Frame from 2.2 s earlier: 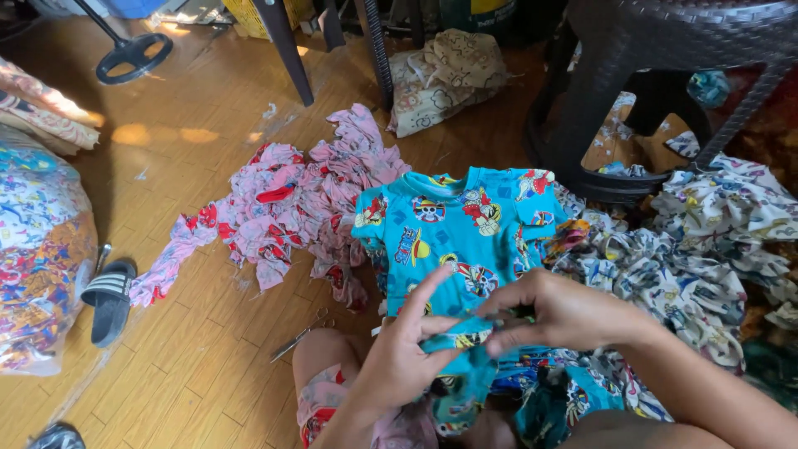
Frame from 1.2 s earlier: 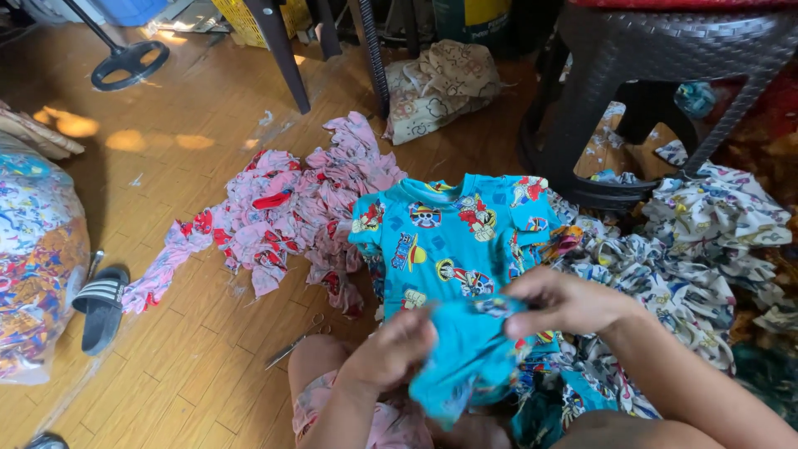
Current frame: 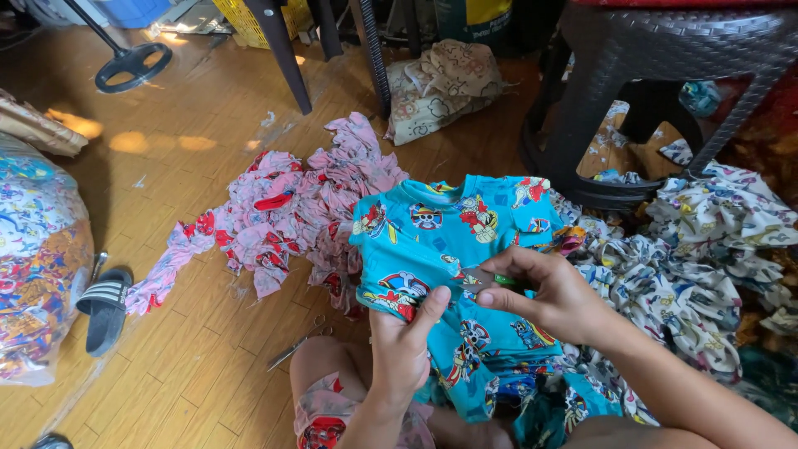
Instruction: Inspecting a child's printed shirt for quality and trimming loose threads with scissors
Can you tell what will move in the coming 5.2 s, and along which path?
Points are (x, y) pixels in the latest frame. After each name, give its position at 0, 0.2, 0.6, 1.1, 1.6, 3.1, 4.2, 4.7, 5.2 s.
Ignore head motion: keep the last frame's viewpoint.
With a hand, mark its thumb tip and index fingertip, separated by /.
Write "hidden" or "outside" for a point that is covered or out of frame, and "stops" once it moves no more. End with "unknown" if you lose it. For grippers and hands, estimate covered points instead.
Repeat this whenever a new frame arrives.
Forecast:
teal cartoon-print child's shirt: (430, 318) (431, 318) (435, 318) (433, 318) (438, 322) (479, 254) (383, 197) (376, 176) (410, 197)
small green-handled thread snips: (491, 279) (489, 277) (490, 277) (498, 272) (503, 258) (568, 195) (461, 219) (433, 297) (562, 188)
left hand: (443, 289)/(401, 241) (448, 290)/(410, 242) (455, 295)/(415, 245) (447, 293)/(409, 247) (459, 296)/(427, 251) (400, 232)/(418, 234) (270, 99)/(325, 69) (346, 107)/(372, 86) (202, 100)/(293, 91)
right hand: (484, 301)/(476, 279) (483, 298)/(477, 273) (484, 298)/(478, 274) (487, 294)/(481, 269) (495, 274)/(495, 263) (549, 208)/(550, 196) (456, 232)/(435, 204) (415, 291)/(382, 259) (533, 207)/(519, 196)

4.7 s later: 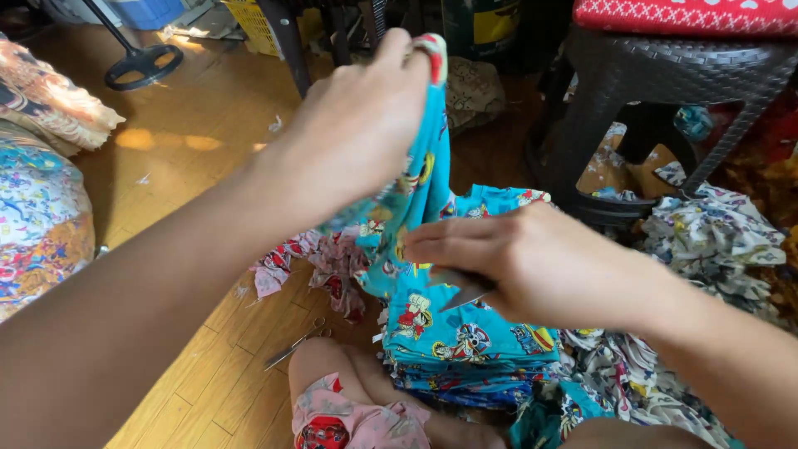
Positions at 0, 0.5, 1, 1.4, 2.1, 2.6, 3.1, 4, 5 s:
teal cartoon-print child's shirt: (405, 175) (435, 196) (335, 220) (411, 192) (472, 172) (469, 278) (469, 288) (471, 284) (469, 257)
small green-handled thread snips: (461, 287) (576, 195) (495, 265) (528, 211) (672, 81) (580, 354) (566, 224) (524, 206) hidden
left hand: (383, 109)/(407, 91) (251, 95)/(333, 92) (315, 130)/(356, 102) (228, 95)/(261, 84) (328, 110)/(327, 83) (380, 340)/(396, 321) (405, 225)/(393, 208) (486, 179)/(481, 178) unknown
right hand: (445, 281)/(414, 250) (548, 212)/(534, 202) (467, 255)/(432, 238) (523, 227)/(513, 216) (634, 103)/(676, 96) (582, 357)/(556, 345) (544, 231)/(542, 211) (508, 218)/(516, 192) (772, 382)/(768, 370)

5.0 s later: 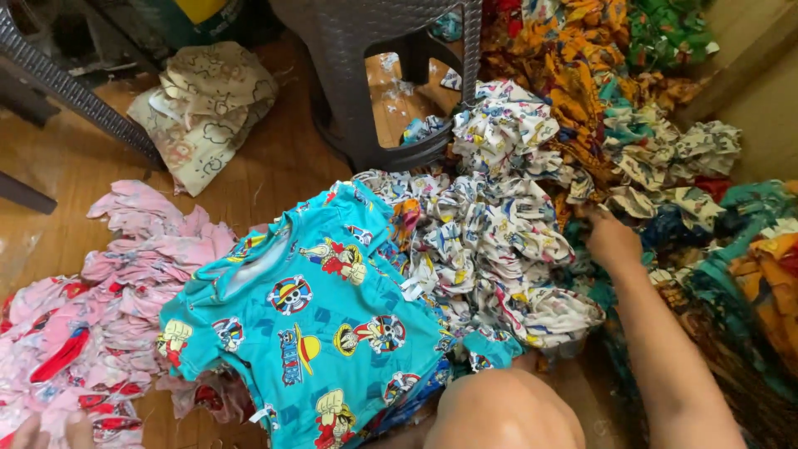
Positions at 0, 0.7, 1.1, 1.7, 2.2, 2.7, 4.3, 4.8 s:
teal cartoon-print child's shirt: hidden (385, 118) (326, 418) outside outside outside outside outside
small green-handled thread snips: hidden hidden hidden (321, 362) (285, 430) (273, 438) hidden hidden
right hand: (594, 234)/(588, 224) outside/(509, 17) (400, 340)/(382, 330) (327, 429)/(306, 395) outside/(256, 435) outside/(267, 448) outside/(310, 439) (342, 345)/(330, 333)

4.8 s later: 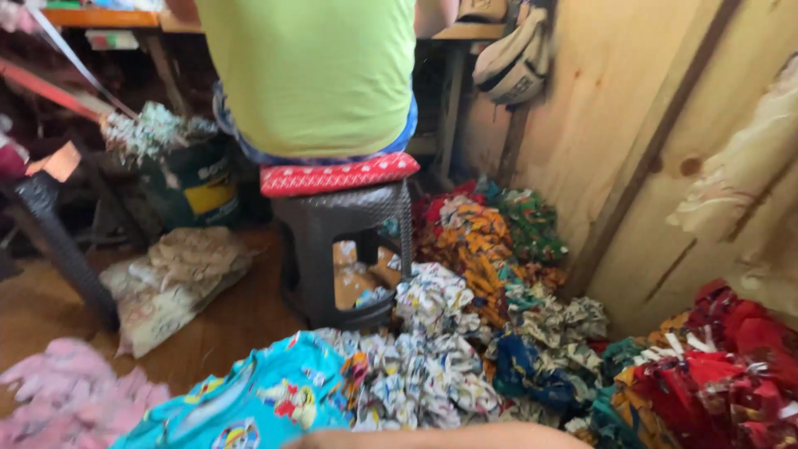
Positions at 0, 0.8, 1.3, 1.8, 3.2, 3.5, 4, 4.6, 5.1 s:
small green-handled thread snips: hidden (307, 448) outside outside outside outside outside (360, 385) outside
right hand: outside/(287, 444) outside/(295, 442) outside outside outside outside outside (349, 410)/(349, 390) outside

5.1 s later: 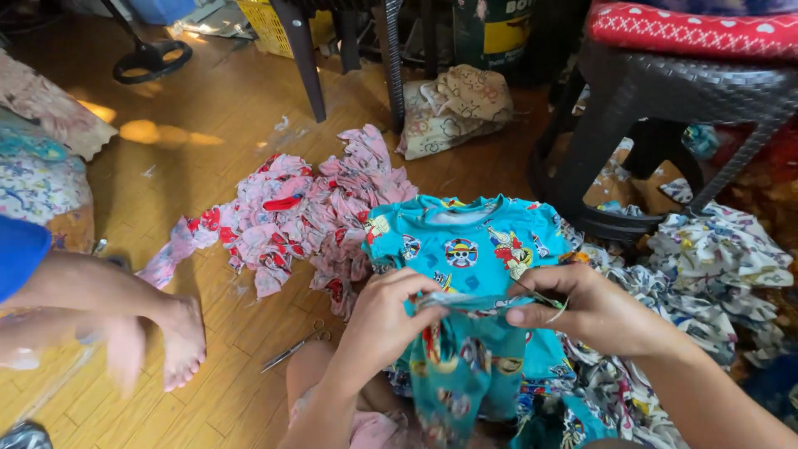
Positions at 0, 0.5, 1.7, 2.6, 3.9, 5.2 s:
teal cartoon-print child's shirt: (468, 355) (485, 346) (425, 321) (513, 329) (451, 293) (481, 220)
small green-handled thread snips: (544, 297) (557, 270) (513, 292) hidden (521, 285) (698, 107)
left hand: (447, 310)/(441, 300) (468, 320)/(460, 294) (444, 296)/(379, 242) (428, 376)/(392, 371) (461, 203)/(471, 221) (336, 168)/(319, 171)
right hand: (512, 318)/(508, 319) (523, 289)/(519, 279) (501, 315)/(492, 285) (662, 226)/(659, 229) (488, 291)/(471, 277) (652, 132)/(663, 110)

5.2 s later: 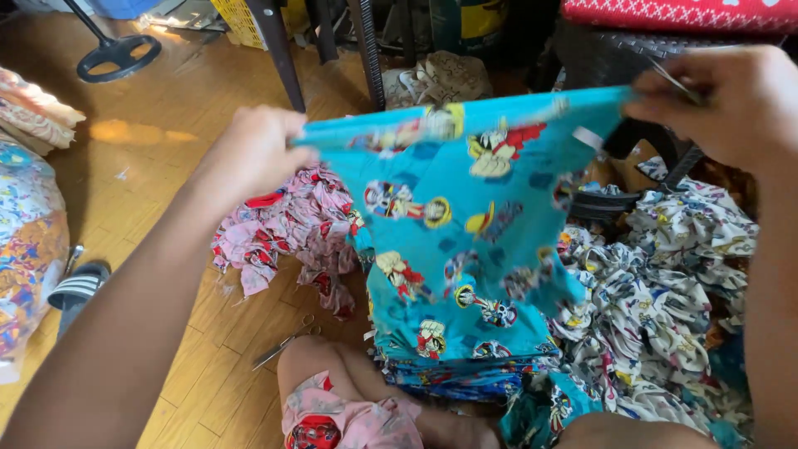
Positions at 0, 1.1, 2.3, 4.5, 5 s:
teal cartoon-print child's shirt: (468, 206) (559, 228) (456, 297) (433, 287) (433, 287)
left hand: (319, 159)/(301, 163) (426, 231)/(424, 223) (384, 238)/(406, 214) unknown
right hand: (632, 110)/(643, 87) (688, 64)/(691, 76) (511, 229)/(519, 187) (737, 364)/(734, 356) (734, 341)/(729, 348)

